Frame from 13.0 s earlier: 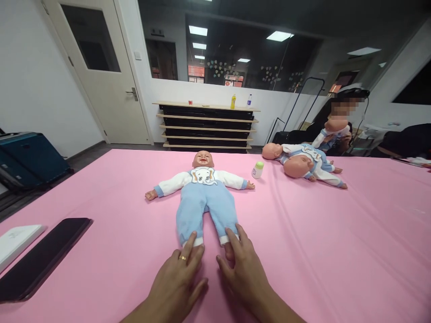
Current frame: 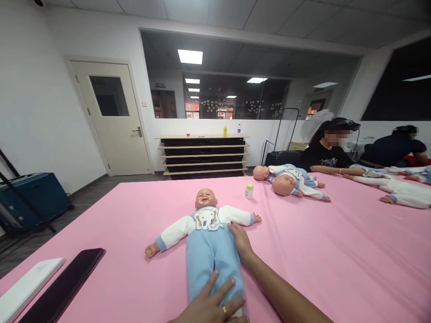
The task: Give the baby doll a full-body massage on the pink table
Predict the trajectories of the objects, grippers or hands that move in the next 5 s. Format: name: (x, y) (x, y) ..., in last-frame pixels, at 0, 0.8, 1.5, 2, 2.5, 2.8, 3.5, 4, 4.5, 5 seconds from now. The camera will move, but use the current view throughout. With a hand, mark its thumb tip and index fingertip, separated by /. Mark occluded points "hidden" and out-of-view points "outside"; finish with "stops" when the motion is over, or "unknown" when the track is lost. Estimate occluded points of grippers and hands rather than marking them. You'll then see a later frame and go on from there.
right hand: (230, 223)/(228, 221) (220, 266)/(220, 229) (222, 243)/(226, 225) (220, 203)/(223, 195) (207, 190)/(209, 189) (208, 192)/(209, 189) stops

